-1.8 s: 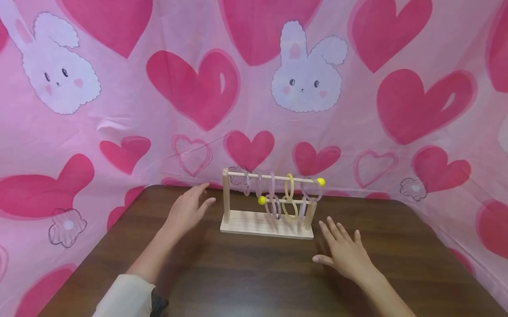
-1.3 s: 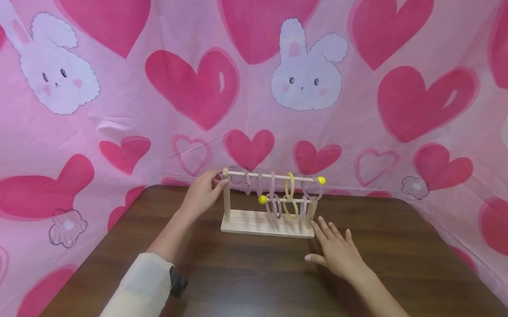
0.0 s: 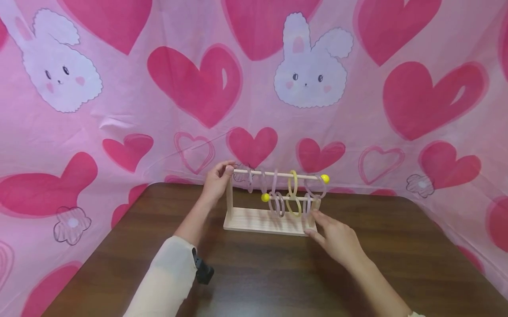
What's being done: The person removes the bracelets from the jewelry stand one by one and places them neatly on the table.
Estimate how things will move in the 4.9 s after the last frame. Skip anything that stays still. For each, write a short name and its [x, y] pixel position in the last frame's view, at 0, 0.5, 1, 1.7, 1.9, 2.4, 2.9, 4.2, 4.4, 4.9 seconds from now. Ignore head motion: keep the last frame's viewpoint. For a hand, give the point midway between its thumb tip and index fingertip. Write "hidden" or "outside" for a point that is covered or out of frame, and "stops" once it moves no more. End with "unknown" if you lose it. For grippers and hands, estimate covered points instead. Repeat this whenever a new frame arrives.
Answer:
translucent purple bangle: [315, 187] [315, 187] [315, 186] [315, 185] [315, 185] [316, 184] [319, 182] [330, 183] [333, 183] [340, 179]
right hand: [309, 224] [321, 203] [328, 192] [326, 191] [325, 192] [325, 191] [328, 190] [338, 189] [341, 189] [349, 187]

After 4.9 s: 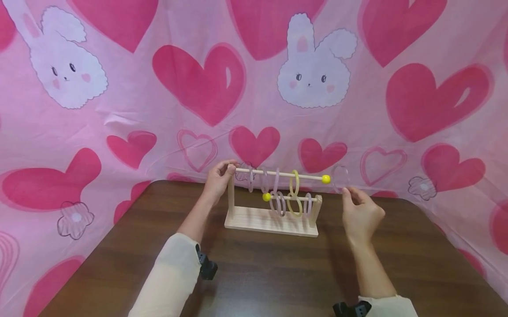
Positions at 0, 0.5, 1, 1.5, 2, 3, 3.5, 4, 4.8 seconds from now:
translucent purple bangle: [341, 180] [333, 176] [319, 176] [306, 179] [290, 188] [267, 206] [263, 216] [259, 224] [249, 239]
right hand: [351, 188] [345, 185] [332, 186] [317, 187] [303, 194] [283, 209] [276, 216] [272, 224] [261, 237]

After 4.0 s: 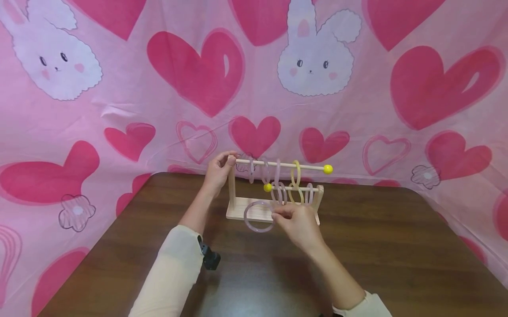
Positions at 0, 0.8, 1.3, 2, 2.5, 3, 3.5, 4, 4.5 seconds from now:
translucent purple bangle: [260, 217] [250, 231] [246, 239] [246, 246] stops
right hand: [273, 216] [262, 229] [258, 237] [258, 246] [259, 249] [257, 249] [257, 249] [259, 248] [266, 232]

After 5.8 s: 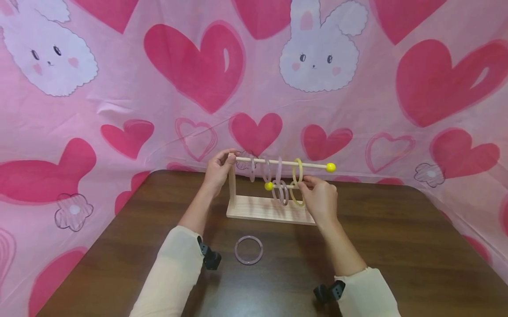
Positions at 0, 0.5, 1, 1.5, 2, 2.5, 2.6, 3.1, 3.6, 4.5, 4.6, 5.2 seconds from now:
yellow bangle: [298, 172] [297, 171] [297, 171] [298, 169] [300, 168] [303, 168] [304, 168] [309, 168] [314, 168] [322, 167] [324, 167] [331, 165]
right hand: [301, 179] [300, 178] [300, 178] [301, 178] [304, 176] [308, 176] [308, 175] [314, 176] [318, 175] [328, 175] [329, 175] [336, 174]

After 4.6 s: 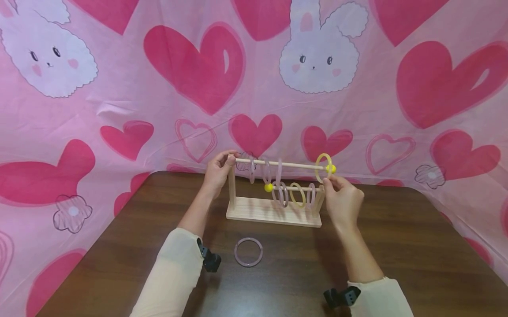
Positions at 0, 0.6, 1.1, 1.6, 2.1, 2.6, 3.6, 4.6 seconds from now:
yellow bangle: [324, 168] [331, 167] [335, 167] [338, 168] [343, 168] [347, 166] [332, 169] [308, 191]
right hand: [329, 177] [336, 176] [341, 176] [344, 176] [348, 176] [353, 175] [343, 178] [323, 196]

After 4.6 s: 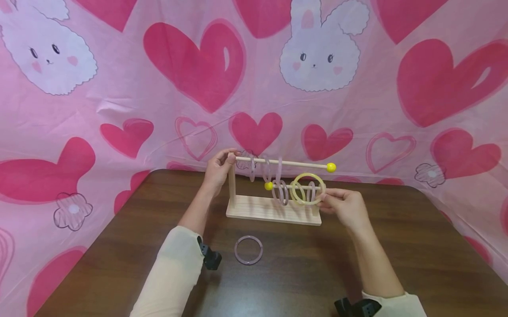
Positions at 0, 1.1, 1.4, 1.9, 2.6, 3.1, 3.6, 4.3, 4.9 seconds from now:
yellow bangle: [308, 189] [293, 211] [291, 216] [287, 224] [283, 237] [283, 242] [284, 244] [284, 245] [281, 250]
right hand: [323, 194] [309, 213] [305, 218] [300, 227] [297, 238] [296, 243] [296, 244] [297, 246] [297, 239]

